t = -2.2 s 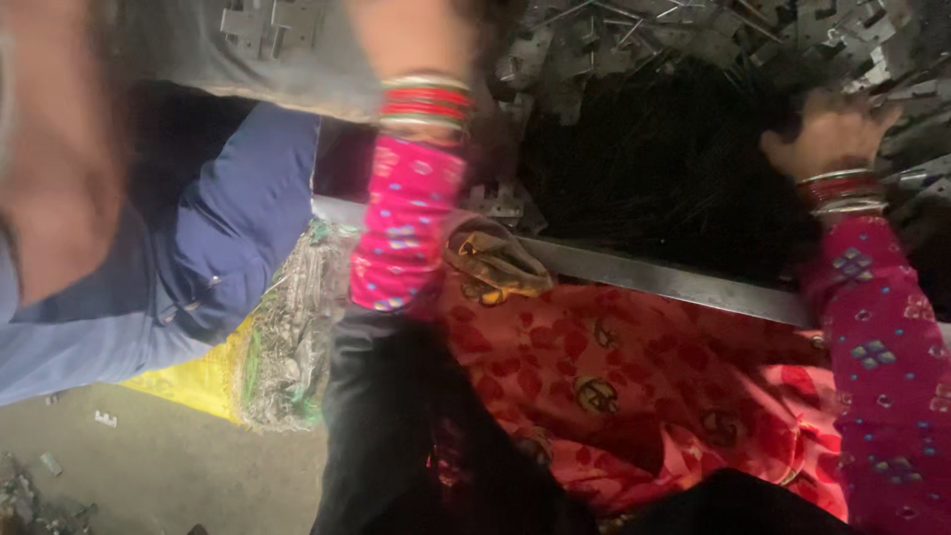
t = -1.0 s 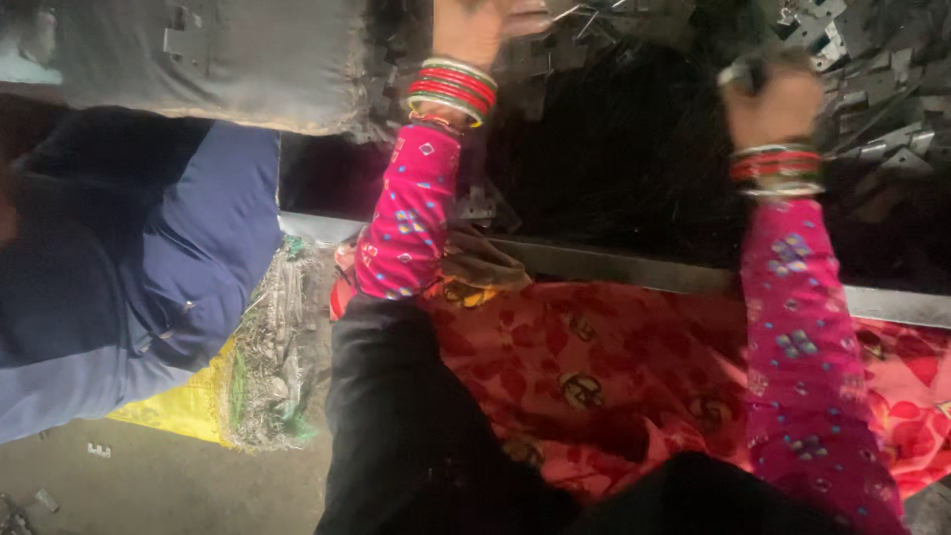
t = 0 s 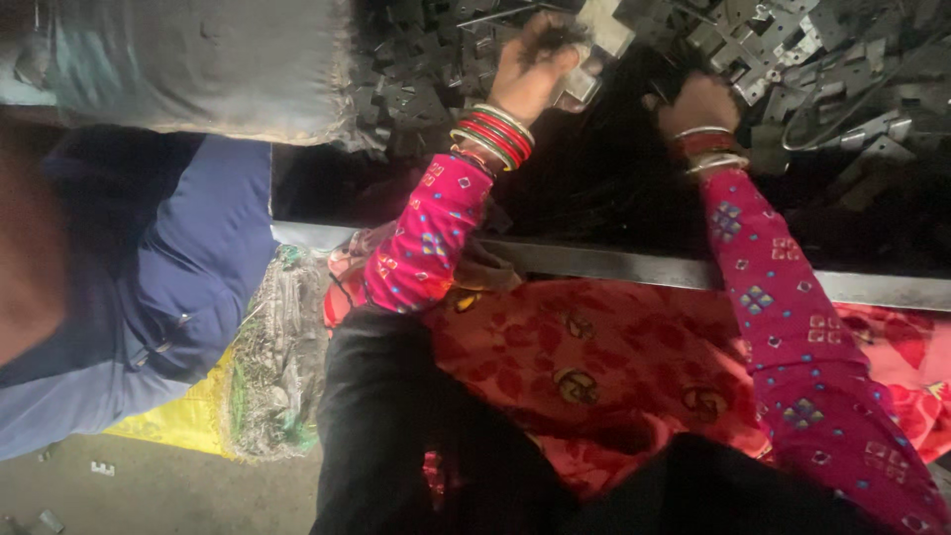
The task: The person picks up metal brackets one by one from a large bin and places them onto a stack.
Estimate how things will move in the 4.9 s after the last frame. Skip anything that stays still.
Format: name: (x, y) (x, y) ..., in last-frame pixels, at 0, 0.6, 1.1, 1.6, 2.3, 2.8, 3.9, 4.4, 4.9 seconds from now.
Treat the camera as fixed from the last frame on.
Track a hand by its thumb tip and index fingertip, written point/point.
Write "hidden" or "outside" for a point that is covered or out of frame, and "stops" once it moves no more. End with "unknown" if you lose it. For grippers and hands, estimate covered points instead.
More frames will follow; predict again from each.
notched metal bracket: (594, 49) (612, 53) (420, 38) (233, 23) (233, 23) (233, 23) hidden hidden hidden
notched metal bracket: (707, 97) (741, 111) hidden hidden hidden hidden hidden hidden hidden
notched metal bracket: hidden hidden hidden hidden (771, 75) (644, 76) hidden hidden hidden
left hand: (575, 49)/(579, 23) (594, 58)/(572, 30) (434, 28)/(413, 12) (446, 30)/(431, 40) (545, 34)/(534, 13) (549, 40)/outside (349, 13)/(341, 30) unknown
right hand: (650, 105)/(691, 101) (782, 59)/(735, 61) (655, 149)/(691, 133) (703, 150)/(749, 130) (817, 60)/(782, 60) (630, 106)/(657, 92) (512, 248)/(510, 232) (515, 245)/(514, 235) (525, 244)/(522, 234)

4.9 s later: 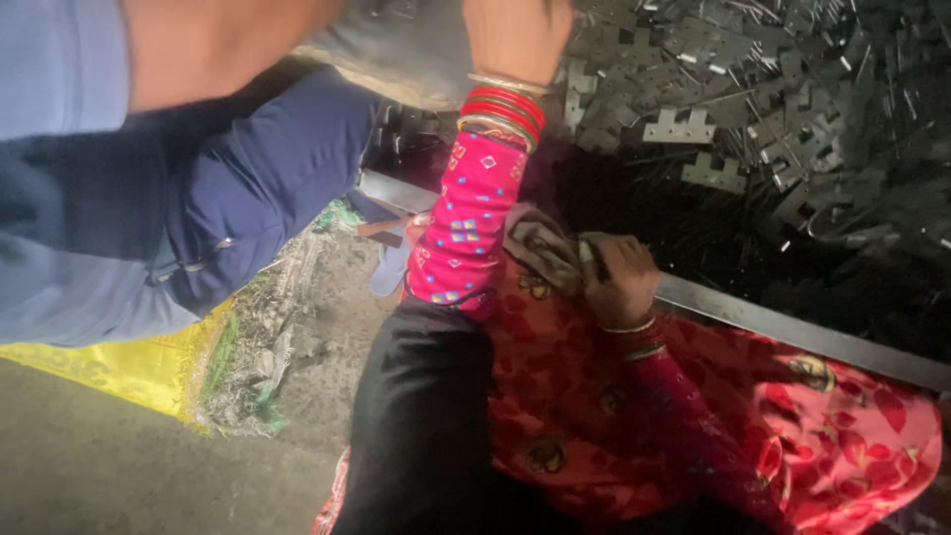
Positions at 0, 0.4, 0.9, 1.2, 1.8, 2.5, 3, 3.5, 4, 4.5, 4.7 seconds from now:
notched metal bracket: (713, 174) (713, 174) (713, 174) (749, 151) (679, 172) (672, 142) (684, 140) (708, 150) outside outside outside
notched metal bracket: hidden hidden hidden (781, 189) (851, 192) (698, 177) (713, 182) (732, 190) hidden hidden hidden
notched metal bracket: hidden hidden hidden hidden hidden hidden hidden hidden hidden (765, 251) (834, 209)
left hand: outside/(542, 6) (648, 111)/(661, 84) (684, 166)/(698, 144) (659, 108)/(669, 98) (664, 158)/(667, 155) (665, 121)/(665, 115) (681, 121)/(689, 114) (709, 154)/(712, 129) outside outside (593, 121)/(577, 121)
right hand: (587, 249)/(589, 239) (604, 239)/(607, 228) (756, 209)/(764, 192) (767, 211)/(788, 196) (908, 166)/(862, 155) (684, 191)/(713, 185) (688, 195)/(707, 189) (780, 159)/(738, 174) (773, 247)/(779, 241) (774, 255)/(784, 236) (852, 223)/(860, 214)

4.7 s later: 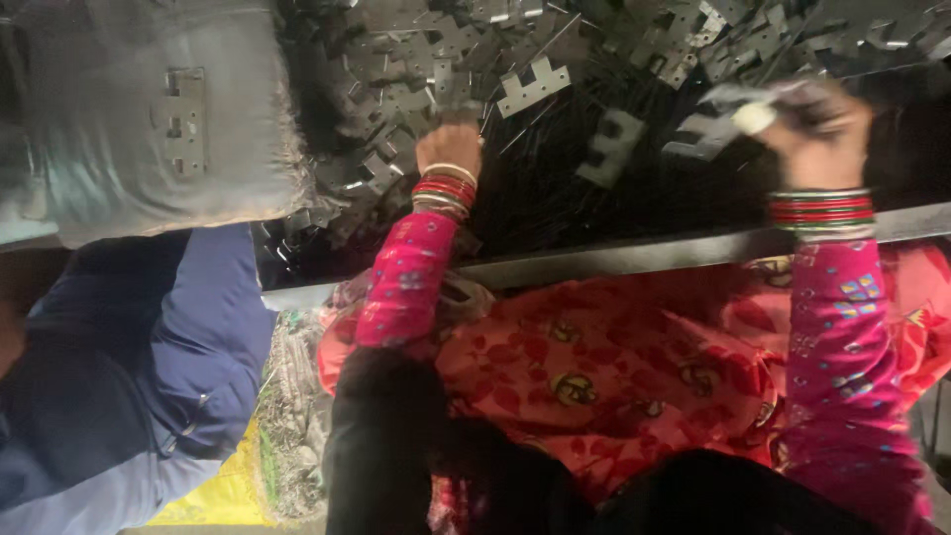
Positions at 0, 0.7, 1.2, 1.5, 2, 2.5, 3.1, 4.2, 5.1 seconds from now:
notched metal bracket: (716, 123) (710, 124) (705, 124) (632, 142) hidden hidden hidden hidden hidden
notched metal bracket: hidden hidden (497, 83) (608, 147) (465, 50) (185, 102) (183, 115) hidden hidden
notched metal bracket: hidden hidden hidden hidden hidden hidden (723, 96) (661, 122) hidden
notched metal bracket: hidden hidden hidden hidden hidden hidden hidden (471, 61) (136, 37)
left hand: (474, 136)/(462, 142) (146, 163)/(151, 135) (485, 72)/(469, 50) (620, 162)/(594, 131) (449, 111)/(442, 64) (208, 104)/(191, 115) (419, 116)/(417, 123) (399, 40)/(450, 28) (169, 83)/(140, 53)
right hand: (739, 131)/(747, 115) (517, 129)/(545, 121) (748, 70)/(702, 70) (654, 108)/(630, 146) (581, 152)/(589, 124) (590, 166)/(611, 137) (788, 57)/(704, 65) (670, 96)/(635, 93) (736, 122)/(773, 108)

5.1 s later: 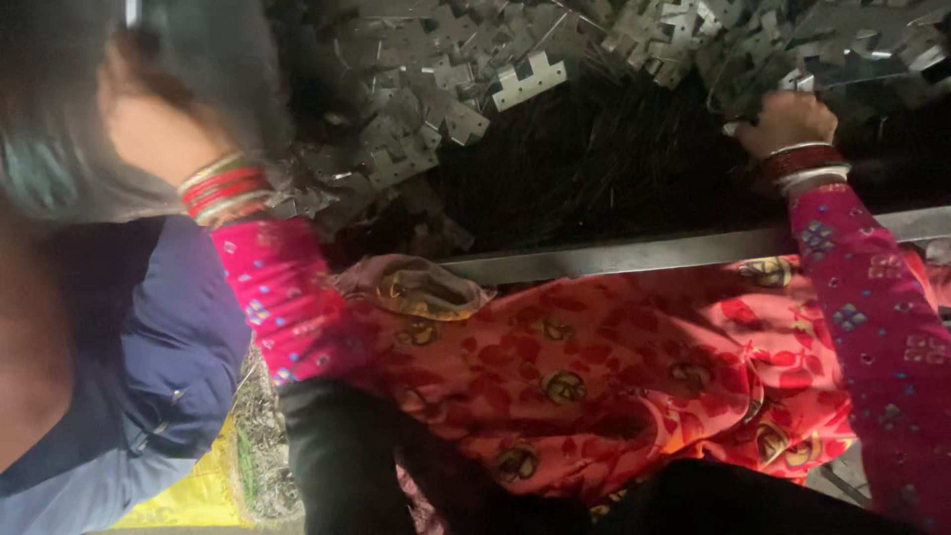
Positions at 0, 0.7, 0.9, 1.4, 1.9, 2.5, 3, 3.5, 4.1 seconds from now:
notched metal bracket: (134, 21) (186, 83) hidden hidden hidden hidden hidden hidden hidden
notched metal bracket: hidden (768, 130) (781, 124) (715, 106) (649, 88) (614, 140) hidden hidden hidden
notched metal bracket: hidden hidden hidden hidden (484, 76) (564, 97) (162, 66) (165, 66) hidden
notched metal bracket: hidden hidden hidden hidden hidden hidden hidden (696, 154) (650, 115)
left hand: (166, 71)/(137, 38) (493, 124)/(495, 110) (492, 127)/(498, 113) (475, 104)/(480, 90) (450, 52)/(472, 75) (536, 132)/(540, 107) (156, 90)/(129, 82) (493, 123)/(492, 101) (482, 114)/(483, 112)
right hand: (733, 133)/(770, 120) (821, 115)/(790, 122) (870, 67)/(776, 74) (570, 93)/(599, 87) (631, 100)/(621, 96) (621, 140)/(623, 115) (810, 126)/(852, 94) (728, 161)/(739, 139) (665, 62)/(627, 68)

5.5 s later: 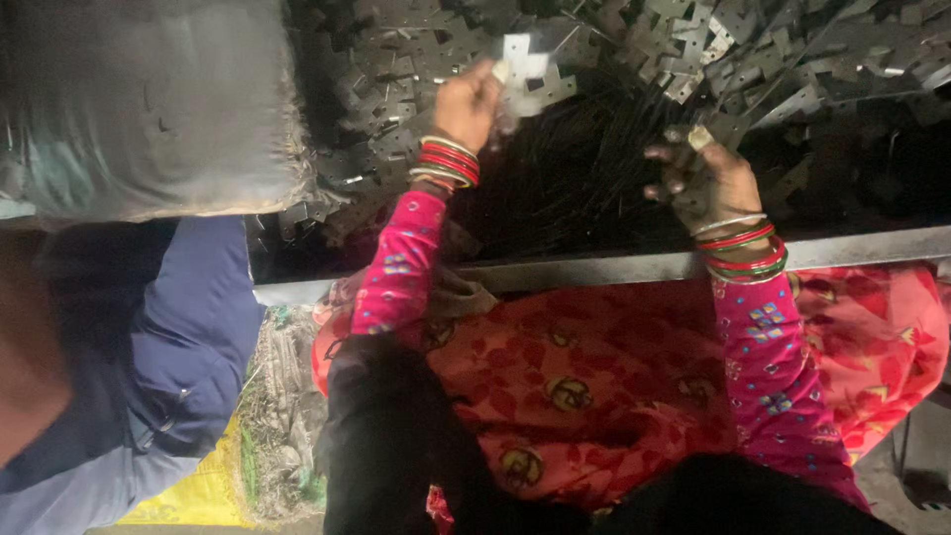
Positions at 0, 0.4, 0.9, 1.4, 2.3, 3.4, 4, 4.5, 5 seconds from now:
notched metal bracket: (695, 178) (645, 168) hidden hidden hidden hidden hidden hidden hidden
notched metal bracket: (520, 74) (592, 136) (376, 14) (158, 79) (158, 79) hidden hidden hidden hidden
notched metal bracket: (547, 89) (547, 89) (547, 89) (547, 89) (593, 121) hidden (581, 135) (587, 116) (158, 69)
notched metal bracket: hidden hidden hidden hidden (731, 86) (695, 128) (698, 150) hidden hidden
left hand: (497, 84)/(494, 70) (600, 160)/(591, 147) (364, 58)/(353, 8) (288, 40)/(222, 2) (578, 128)/(576, 102) (576, 158)/(573, 131) (561, 128)/(570, 117) (561, 143)/(561, 110) (224, 87)/(202, 56)
right hand: (704, 136)/(674, 136) (660, 136)/(631, 149) (716, 153)/(733, 119) (780, 114)/(801, 92) (785, 36)/(706, 68) (670, 131)/(664, 127) (676, 156)/(657, 145) (661, 177)/(672, 147) (727, 179)/(741, 160)

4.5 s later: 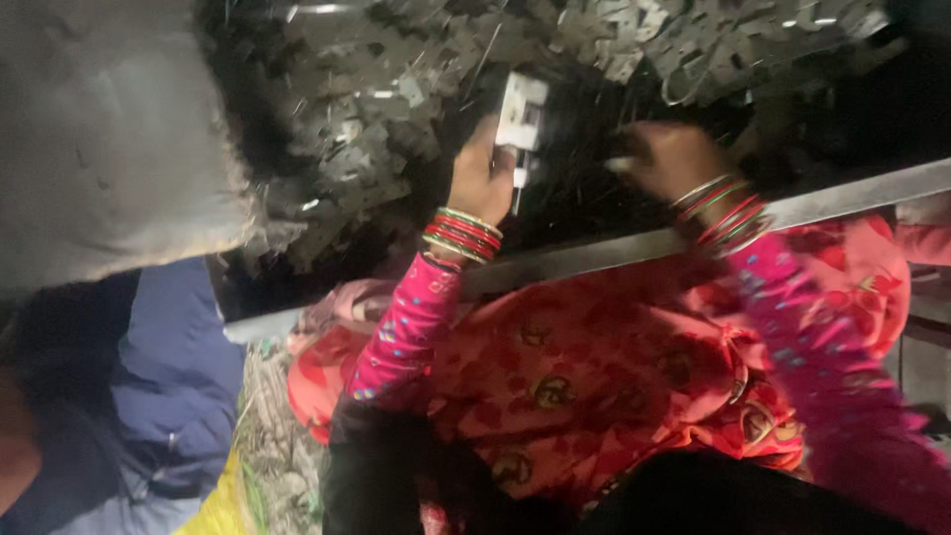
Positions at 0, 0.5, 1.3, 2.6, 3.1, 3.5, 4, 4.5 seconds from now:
notched metal bracket: (520, 126) (83, 136) hidden hidden hidden hidden hidden hidden
notched metal bracket: hidden hidden (649, 100) (553, 133) hidden hidden hidden hidden
notched metal bracket: hidden hidden hidden (528, 132) (36, 118) (95, 144) stops
notched metal bracket: hidden hidden hidden hidden hidden hidden (791, 53) (629, 111)
left hand: (507, 150)/(502, 118) (158, 142)/(129, 114) (405, 164)/(402, 157) (536, 175)/(522, 136) (70, 125)/(6, 89) (371, 122)/(358, 127) (394, 147)/(391, 149) (417, 84)/(454, 99)
right hand: (615, 168)/(621, 136) (683, 158)/(694, 137) (664, 98)/(660, 64) (562, 127)/(549, 129) (667, 148)/(657, 125) (652, 150)/(649, 112) (847, 46)/(815, 38) (618, 128)/(625, 126)

